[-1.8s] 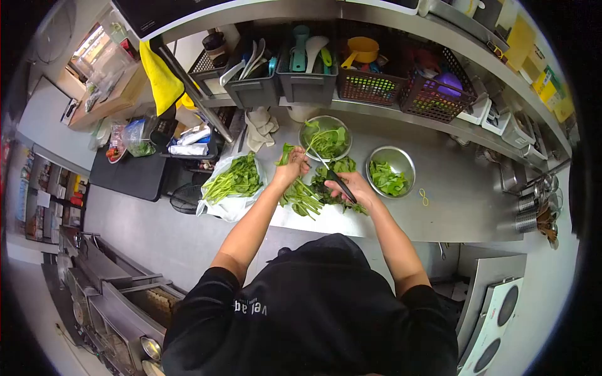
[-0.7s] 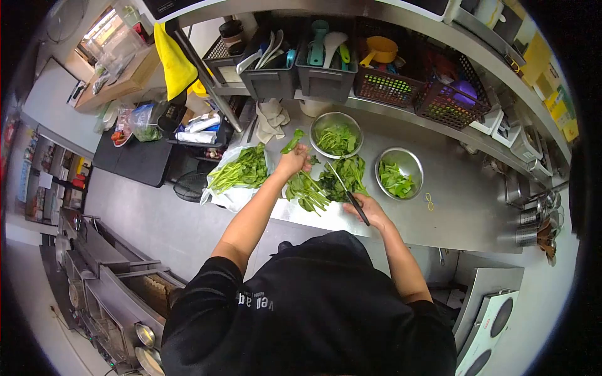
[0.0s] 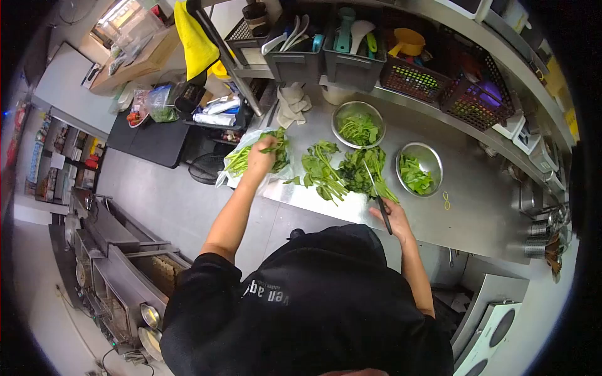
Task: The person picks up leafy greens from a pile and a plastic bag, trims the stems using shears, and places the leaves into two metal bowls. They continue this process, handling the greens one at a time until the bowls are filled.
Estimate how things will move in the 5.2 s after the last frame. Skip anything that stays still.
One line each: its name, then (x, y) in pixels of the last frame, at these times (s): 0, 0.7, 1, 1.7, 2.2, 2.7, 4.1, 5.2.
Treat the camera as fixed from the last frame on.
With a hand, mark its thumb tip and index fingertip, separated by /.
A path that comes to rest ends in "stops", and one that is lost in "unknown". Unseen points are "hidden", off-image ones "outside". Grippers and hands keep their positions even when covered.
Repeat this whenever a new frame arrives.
black-handled kitchen shears: (378, 198) (371, 197) (369, 198) (372, 199) (364, 194) (362, 194) (318, 147) (312, 133)
leafy green sprig: (271, 148) (253, 155) hidden hidden hidden hidden hidden hidden
long leafy green sprig: hidden hidden (320, 173) (316, 151) (306, 145) (292, 138) (299, 151) (217, 150)
left hand: (275, 141)/(274, 140) (261, 158)/(256, 151) (336, 188)/(334, 189) (323, 156)/(322, 155) (306, 155)/(305, 151) (294, 150)/(293, 146) (311, 158)/(310, 157) (223, 153)/(222, 153)
right hand: (370, 209)/(379, 198) (364, 206)/(371, 196) (364, 207)/(371, 198) (365, 210)/(372, 200) (357, 206)/(366, 195) (354, 206)/(364, 195) (313, 164)/(323, 141) (305, 145)/(311, 131)

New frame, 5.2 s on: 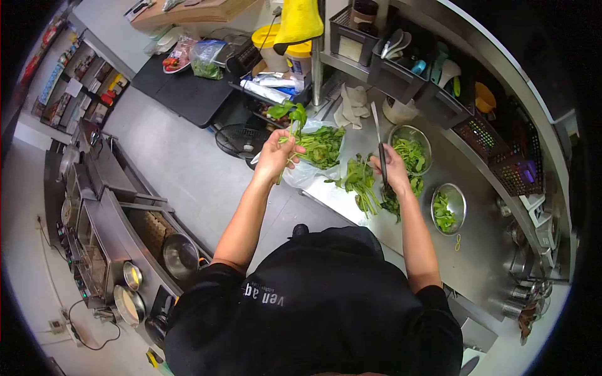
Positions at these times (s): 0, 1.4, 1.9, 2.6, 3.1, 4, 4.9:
black-handled kitchen shears: (381, 147) (431, 231) (452, 231) (463, 247) (461, 250) (454, 235) (405, 227)
long leafy green sprig: (288, 130) (417, 171) (426, 186) (449, 210) (452, 215) (372, 150) hidden
left hand: (294, 135)/(292, 135) (412, 178)/(410, 174) (419, 196)/(418, 194) (444, 212)/(441, 210) (449, 214)/(447, 212) (368, 151)/(369, 147) (355, 187)/(358, 180)
right hand: (373, 156)/(378, 143) (424, 245)/(429, 224) (448, 247)/(457, 231) (458, 257)/(464, 244) (457, 258)/(462, 246) (448, 239)/(450, 232) (401, 239)/(406, 229)

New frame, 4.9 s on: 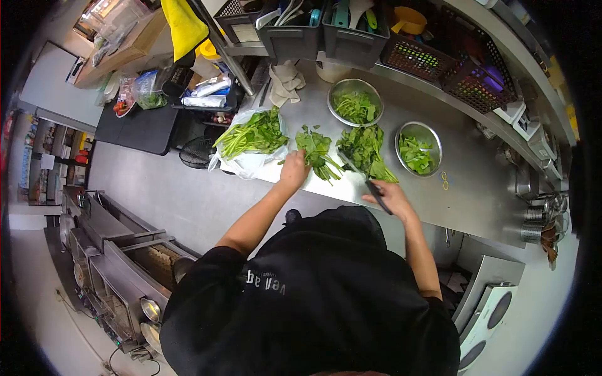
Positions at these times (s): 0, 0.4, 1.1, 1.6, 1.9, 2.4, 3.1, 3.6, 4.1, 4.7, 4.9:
black-handled kitchen shears: (368, 183) (357, 173) (352, 172) (360, 174) (362, 171) (341, 169) (362, 173) (376, 172) (354, 172) (370, 178) (389, 182)
thin green stalk: hidden hidden hidden (322, 160) (316, 159) (232, 136) hidden hidden hidden hidden hidden
leafy green sprig: hidden hidden hidden hidden hidden hidden (319, 157) (317, 146) (304, 142) (333, 124) (368, 126)
left hand: (304, 160)/(304, 152) (295, 152)/(295, 150) (310, 160)/(306, 164) (336, 161)/(326, 165) (324, 160)/(321, 163) (238, 139)/(237, 138) (339, 160)/(340, 168) (328, 154)/(325, 156) (305, 146)/(310, 140) (346, 140)/(345, 134) (374, 143)/(373, 136)
right hand: (365, 197)/(370, 184) (351, 188)/(357, 172) (345, 182)/(354, 170) (354, 183)/(360, 173) (355, 181)/(362, 171) (336, 181)/(343, 170) (354, 182)/(359, 170) (370, 181)/(376, 172) (349, 183)/(354, 168) (367, 192)/(370, 176) (385, 194)/(385, 181)

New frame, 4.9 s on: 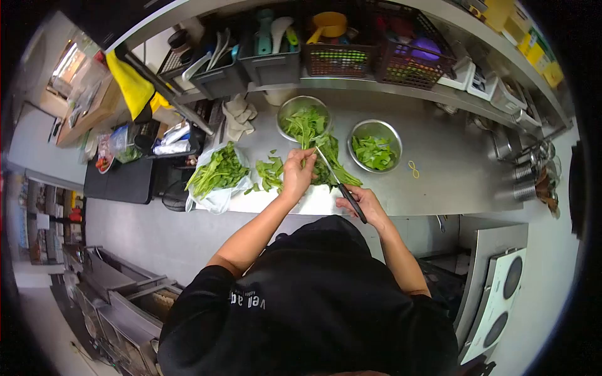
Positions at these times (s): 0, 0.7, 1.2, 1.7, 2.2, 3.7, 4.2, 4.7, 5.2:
black-handled kitchen shears: (341, 187) (388, 179) (376, 171) (337, 175) (310, 173) (327, 147) (330, 164) (326, 171) (313, 179)
leafy green sprig: (306, 139) (371, 127) (330, 125) (301, 132) (274, 137) (273, 114) (208, 169) (205, 171) hidden
left hand: (315, 154)/(314, 148) (373, 143)/(374, 136) (331, 132)/(327, 126) (302, 137)/(302, 136) (272, 141)/(273, 141) (267, 113)/(265, 121) (204, 168)/(204, 167) (203, 167)/(200, 163) (286, 187)/(277, 193)
right hand: (337, 199)/(339, 187) (380, 187)/(381, 181) (373, 179)/(368, 173) (331, 186)/(333, 182) (302, 183)/(308, 172) (318, 144)/(319, 150) (329, 159)/(326, 166) (323, 169)/(325, 180) (309, 181)/(311, 185)

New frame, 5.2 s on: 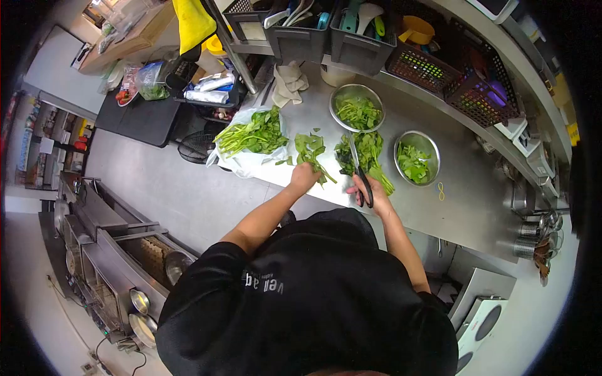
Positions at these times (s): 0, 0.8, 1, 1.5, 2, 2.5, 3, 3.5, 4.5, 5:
black-handled kitchen shears: (358, 172) (356, 169) (357, 171) (351, 176) (342, 176) (356, 156) (380, 143) (377, 157) (370, 170) (373, 173)
broad-leaved green sprig: (309, 156) (298, 142) (294, 141) (294, 136) (313, 134) (340, 115) (345, 109) (253, 123) hidden hidden
small handful of leafy stalks: hidden (316, 166) (316, 166) (316, 166) (316, 166) (316, 166) (316, 166) (316, 166) (311, 158) (316, 147)
left hand: (322, 170)/(311, 173) (298, 156)/(299, 156) (290, 155)/(292, 157) (301, 152)/(300, 155) (310, 149)/(306, 150) (335, 130)/(327, 131) (335, 118)/(327, 120) (241, 134)/(238, 129) (332, 167)/(311, 158) (304, 158)/(307, 147)
right hand: (356, 173)/(353, 177) (352, 172)/(350, 176) (353, 173)/(351, 177) (348, 182)/(346, 186) (338, 186)/(339, 185) (350, 162)/(352, 171) (376, 141)/(373, 146) (374, 155)/(368, 161) (365, 172)/(364, 178) (370, 173)/(367, 179)

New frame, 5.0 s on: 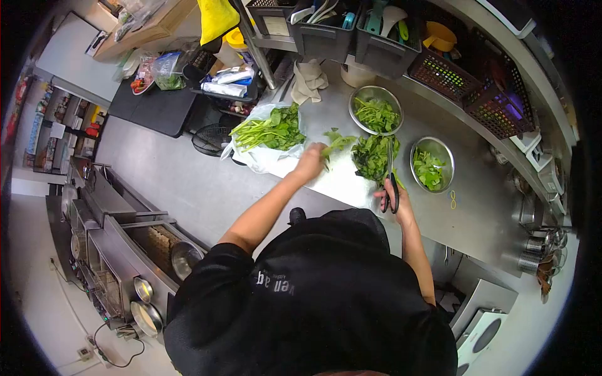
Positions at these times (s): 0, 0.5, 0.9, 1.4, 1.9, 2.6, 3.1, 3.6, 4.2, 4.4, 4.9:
black-handled kitchen shears: (389, 177) (376, 172) (381, 179) (416, 205) (416, 205) (410, 193) (409, 194) (410, 194) (407, 193) (408, 198) (401, 189)
large bunch of leafy greens: (376, 159) (376, 159) (376, 159) (376, 159) (377, 159) (344, 152) stops
small handful of leafy stalks: (334, 147) (266, 122) (266, 123) hidden hidden hidden hidden hidden hidden hidden hidden
pale green stalk with small leaves: hidden hidden hidden hidden hidden hidden hidden hidden (347, 153) (347, 153) (332, 128)
left hand: (321, 157)/(325, 146) (250, 125)/(256, 117) (252, 128)/(252, 107) (344, 166)/(354, 157) (383, 184)/(395, 176) (328, 179)/(342, 161) (337, 174)/(342, 161) (337, 175)/(332, 172) (353, 167)/(344, 164) (348, 161)/(344, 160) (322, 139)/(326, 133)
right hand: (386, 177)/(383, 182) (372, 173)/(370, 180) (375, 181)/(374, 185) (408, 214)/(422, 203) (410, 215)/(424, 205) (404, 205)/(419, 193) (406, 207)/(419, 193) (406, 208)/(420, 194) (404, 204)/(416, 195) (404, 208)/(417, 199) (399, 198)/(397, 190)

